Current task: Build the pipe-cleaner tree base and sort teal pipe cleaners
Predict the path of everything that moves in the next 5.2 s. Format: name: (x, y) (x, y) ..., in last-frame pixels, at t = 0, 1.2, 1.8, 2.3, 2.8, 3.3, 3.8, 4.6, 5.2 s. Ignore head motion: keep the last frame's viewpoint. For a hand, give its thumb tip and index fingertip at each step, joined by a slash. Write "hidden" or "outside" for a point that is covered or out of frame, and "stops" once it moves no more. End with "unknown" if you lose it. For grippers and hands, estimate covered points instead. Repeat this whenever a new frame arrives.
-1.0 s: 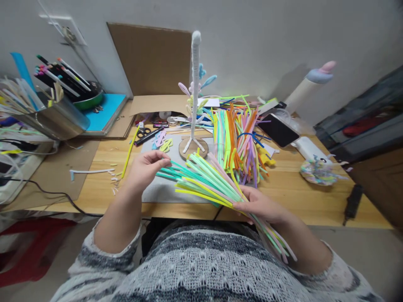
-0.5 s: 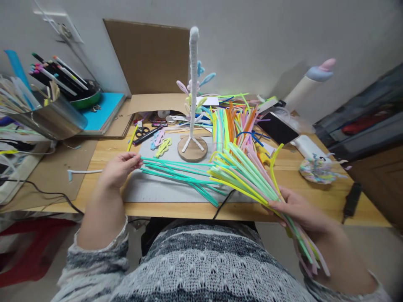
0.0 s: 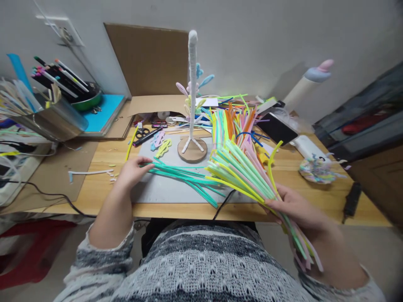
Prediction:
loose pastel pipe-cleaner bundle: (266, 195) (234, 199) (238, 192) (267, 193) (240, 194) (311, 189) (287, 191) (235, 191) (220, 187)
bunch of teal pipe cleaners: (184, 177) (145, 169) (145, 169) (181, 175) (151, 167) (181, 178) (182, 179) (176, 174) (176, 181)
left hand: (156, 164)/(152, 162) (187, 172)/(186, 173) (173, 157)/(170, 160) (150, 156)/(144, 153) (192, 169)/(189, 173) (144, 159)/(143, 163) (179, 187)/(184, 169) (184, 176)/(187, 176) (201, 179)/(197, 187)
right hand: (262, 202)/(261, 199) (232, 210)/(223, 198) (240, 204)/(234, 198) (264, 201)/(262, 200) (241, 205)/(235, 198) (305, 192)/(300, 198) (284, 193)/(281, 201) (227, 198)/(227, 191) (214, 191)/(212, 187)

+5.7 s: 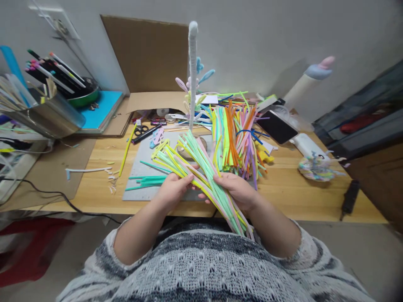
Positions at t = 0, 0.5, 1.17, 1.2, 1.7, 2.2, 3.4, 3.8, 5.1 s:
loose pastel pipe-cleaner bundle: (207, 183) (180, 174) (96, 103) (97, 104) (103, 107) (115, 119) stops
tied yellow, mint, pink and orange pipe-cleaner bundle: (229, 138) (229, 138) (229, 138) (229, 138) (229, 138) (229, 138) (250, 133) (280, 124) (161, 171)
left hand: (196, 175)/(199, 169) (193, 171)/(198, 170) (115, 116)/(112, 117) unknown
right hand: (212, 179)/(203, 181) (193, 199)/(185, 188) (217, 192)/(205, 178) (220, 191)/(208, 179) (248, 162)/(241, 158) (260, 122)/(258, 117) (251, 129)/(252, 128) (281, 116)/(263, 122) (168, 175)/(164, 170)

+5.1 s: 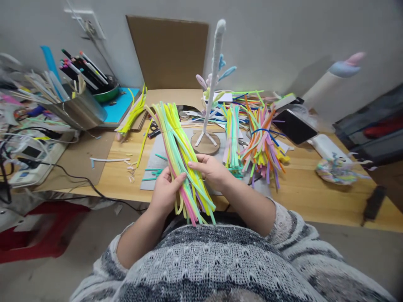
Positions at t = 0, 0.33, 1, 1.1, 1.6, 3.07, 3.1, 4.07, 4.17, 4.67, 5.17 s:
tied yellow, mint, pink and orange pipe-cleaner bundle: (179, 162) (138, 179) (163, 167) (163, 165) (182, 172) (185, 156) (185, 154) (199, 152) (198, 150) (163, 188) (172, 185)
single teal pipe cleaner: (161, 158) (161, 158) (161, 158) (161, 158) (161, 158) (161, 158) (161, 158) (161, 158) (161, 158) (186, 163) (190, 143)
left hand: (187, 173)/(182, 166) (164, 189)/(159, 181) (182, 179)/(176, 173) (185, 178)/(178, 171) (188, 176)/(184, 166) (198, 152)/(196, 152) (199, 149)/(197, 150) (205, 146)/(204, 148) (205, 146)/(204, 148) (179, 188)/(176, 188) (178, 183)/(178, 183)
right hand: (187, 166)/(183, 161) (181, 204)/(170, 184) (202, 165)/(193, 167) (198, 170)/(192, 163) (194, 178)/(193, 171) (205, 155)/(205, 153) (206, 154)/(206, 151) (214, 151)/(207, 151) (215, 148)/(208, 147) (207, 175)/(208, 175) (216, 149)/(208, 148)

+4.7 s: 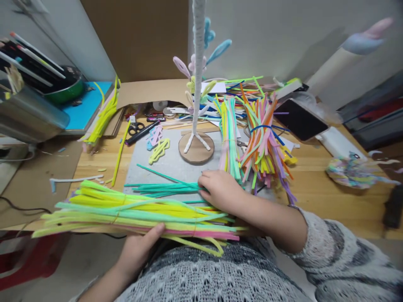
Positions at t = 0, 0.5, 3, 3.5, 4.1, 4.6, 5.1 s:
bunch of teal pipe cleaners: (179, 189) (179, 189) (185, 200) (187, 200) (186, 217) (187, 213) (187, 213)
tied yellow, mint, pink and orange pipe-cleaner bundle: (145, 216) (158, 209) (280, 142) (262, 145) (191, 188) (197, 190) (197, 190)
single teal pipe cleaner: (173, 180) (178, 153) hidden hidden hidden hidden hidden
left hand: (163, 220)/(163, 211) (162, 210)/(165, 203) (178, 199)/(182, 197) (180, 200)/(181, 199) (180, 217)/(185, 213) (179, 219)/(185, 212) (181, 208)/(188, 204)
right hand: (200, 191)/(202, 190) (210, 156)/(200, 154) (289, 152)/(267, 135) (262, 166)/(270, 135) (254, 209)/(224, 188) (268, 205)/(242, 195) (231, 165)/(228, 168)

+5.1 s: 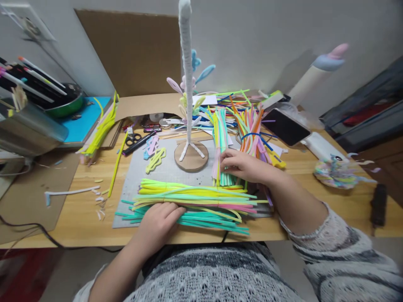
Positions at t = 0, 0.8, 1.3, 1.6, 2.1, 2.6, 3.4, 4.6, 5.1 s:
right hand: (224, 171)/(221, 174) (206, 157)/(202, 158) (205, 164)/(198, 163) (206, 169)/(193, 162) (234, 156)/(222, 159) (229, 164)/(232, 167) (226, 170)/(220, 171) (206, 160)/(200, 162) (211, 163)/(200, 160)

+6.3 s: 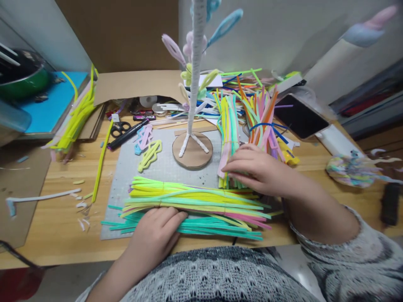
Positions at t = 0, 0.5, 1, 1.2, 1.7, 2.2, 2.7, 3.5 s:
short mint pipe-cleaner piece: hidden hidden hidden hidden hidden hidden (228, 159) (195, 157)
right hand: (232, 176)/(224, 176) (205, 197)/(202, 195) (250, 181)/(242, 184) (259, 204)/(261, 207) (256, 160)/(245, 162) (240, 167)/(235, 172) (233, 159)/(228, 160) (212, 162)/(199, 158)

